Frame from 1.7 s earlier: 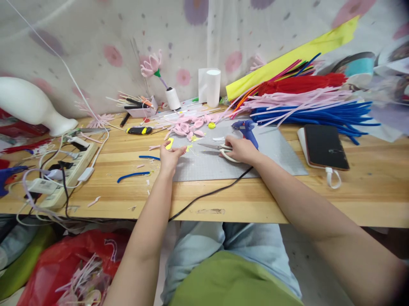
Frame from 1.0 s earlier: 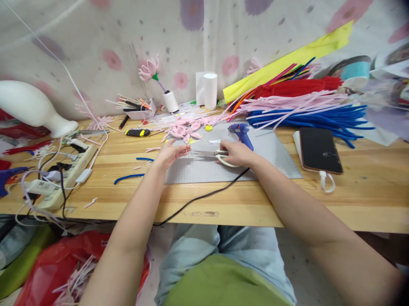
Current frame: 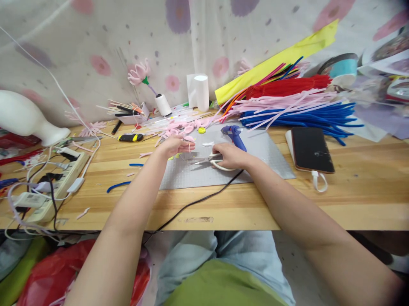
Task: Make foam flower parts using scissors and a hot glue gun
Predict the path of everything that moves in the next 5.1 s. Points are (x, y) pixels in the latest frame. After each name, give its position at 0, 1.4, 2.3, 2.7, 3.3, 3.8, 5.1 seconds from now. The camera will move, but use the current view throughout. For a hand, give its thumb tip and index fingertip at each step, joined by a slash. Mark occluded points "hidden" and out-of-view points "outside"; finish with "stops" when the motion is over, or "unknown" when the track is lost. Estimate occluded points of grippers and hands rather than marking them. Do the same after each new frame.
short white stem stick: (190, 150) (199, 154) (191, 154) hidden hidden hidden hidden
left hand: (192, 144)/(190, 137) (198, 151)/(191, 141) (193, 149)/(182, 146) (175, 143)/(167, 141) (180, 140)/(178, 135) (157, 147)/(153, 142) (157, 153)/(155, 156)
right hand: (214, 166)/(213, 156) (200, 156)/(206, 148) (210, 150)/(210, 144) (221, 157)/(220, 153) (238, 150)/(241, 139) (228, 143)/(233, 141) (206, 147)/(203, 145)

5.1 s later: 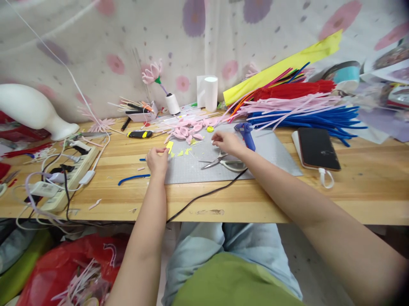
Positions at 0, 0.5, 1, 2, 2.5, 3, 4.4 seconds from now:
left hand: (167, 149)/(164, 152) (180, 157)/(184, 146) (173, 154)/(172, 141) (207, 145)/(200, 137) (206, 146)/(200, 137) (206, 146)/(201, 136) (175, 148)/(171, 145)
right hand: (215, 144)/(212, 142) (218, 140)/(212, 137) (214, 139)/(209, 132) (210, 142)/(213, 133) (212, 141)/(214, 132) (213, 138)/(215, 130) (195, 150)/(191, 144)

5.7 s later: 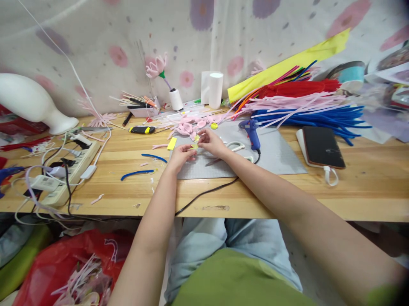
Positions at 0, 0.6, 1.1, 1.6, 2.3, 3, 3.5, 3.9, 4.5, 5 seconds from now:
blue hot glue gun: (251, 131) (251, 131) (251, 131) (253, 122) (223, 141) (222, 142) (222, 142) (222, 143) (223, 141) (248, 124)
left hand: (198, 151)/(194, 147) (197, 150)/(195, 149) (195, 145)/(192, 144) (194, 148)/(186, 136) (200, 148)/(190, 137) (201, 149)/(192, 138) (200, 149)/(192, 138) (201, 149)/(192, 139) (200, 149)/(192, 138) (197, 147)/(188, 137)
right hand: (199, 146)/(198, 136) (200, 146)/(198, 136) (251, 144)/(258, 147) (243, 126)/(247, 129) (218, 150)/(221, 148) (217, 151)/(218, 148) (217, 150)/(217, 147) (217, 152)/(218, 148) (218, 149)/(219, 145) (238, 131)/(242, 132)

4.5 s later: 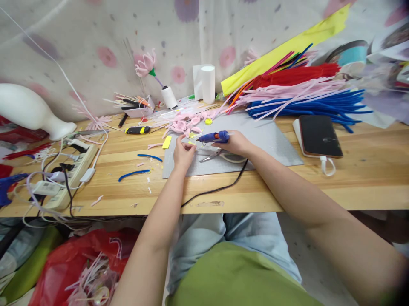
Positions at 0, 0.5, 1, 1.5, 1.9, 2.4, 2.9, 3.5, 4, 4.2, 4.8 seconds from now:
blue hot glue gun: (215, 137) (240, 118) (250, 118) (251, 124) stops
short white stem stick: (192, 144) (189, 143) (180, 143) (179, 143) (182, 145) (192, 147) (196, 148) stops
small yellow fringed foam piece: (189, 142) (189, 142) (189, 142) (189, 142) (189, 144) (203, 141) (200, 147) stops
left hand: (194, 146)/(186, 136) (191, 145)/(182, 135) (184, 142)/(174, 135) (182, 143)/(172, 135) (185, 144)/(175, 136) (194, 147)/(187, 134) (197, 149)/(191, 135) stops
right hand: (212, 145)/(213, 141) (232, 125)/(236, 126) (242, 126)/(248, 125) (238, 144)/(245, 142) (192, 144)/(194, 143) (206, 142)/(204, 141) (205, 145)/(200, 145) (204, 146)/(201, 146) stops

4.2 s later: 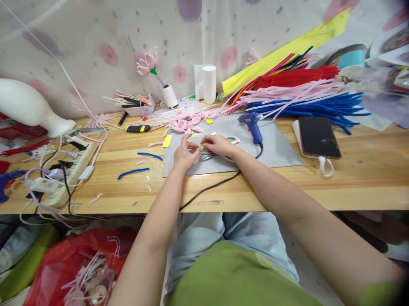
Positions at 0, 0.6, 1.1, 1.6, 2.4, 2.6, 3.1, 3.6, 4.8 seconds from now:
short white stem stick: (197, 148) (196, 146) (197, 147) (198, 147) (200, 146) (200, 146) (200, 142) (200, 139) (197, 142)
small yellow fringed foam piece: (201, 146) (200, 146) (199, 147) (200, 145) (202, 144) (201, 143) (201, 141) (200, 138) (197, 139)
left hand: (199, 149)/(192, 135) (199, 148)/(191, 135) (196, 147)/(191, 135) (200, 144)/(191, 137) (201, 145)/(191, 135) (201, 144)/(190, 134) (202, 140)/(191, 132) (198, 137)/(186, 135) (200, 136)/(186, 136)
right hand: (205, 145)/(201, 146) (203, 147)/(200, 146) (203, 146)/(201, 147) (202, 145)/(201, 146) (204, 143)/(202, 140) (203, 143)/(202, 138) (202, 142)/(202, 136) (200, 140)/(201, 134) (197, 146)/(198, 138)

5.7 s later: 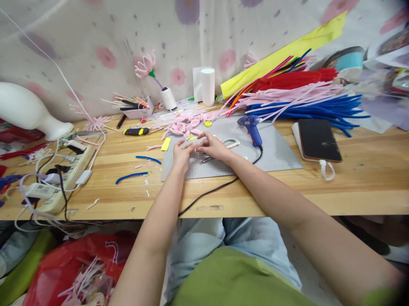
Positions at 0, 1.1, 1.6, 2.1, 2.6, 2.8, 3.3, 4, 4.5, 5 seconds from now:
blue hot glue gun: (251, 128) (251, 128) (251, 128) (251, 128) (251, 128) (251, 128) (251, 128) (239, 121) (223, 137) hidden
right hand: (197, 151)/(198, 141) (200, 144)/(203, 133) (200, 143)/(203, 133) (200, 146)/(202, 135) (200, 147)/(202, 135) (199, 147)/(202, 136) (237, 144)/(246, 144) (230, 130)/(233, 130) (219, 146)/(220, 145) unknown

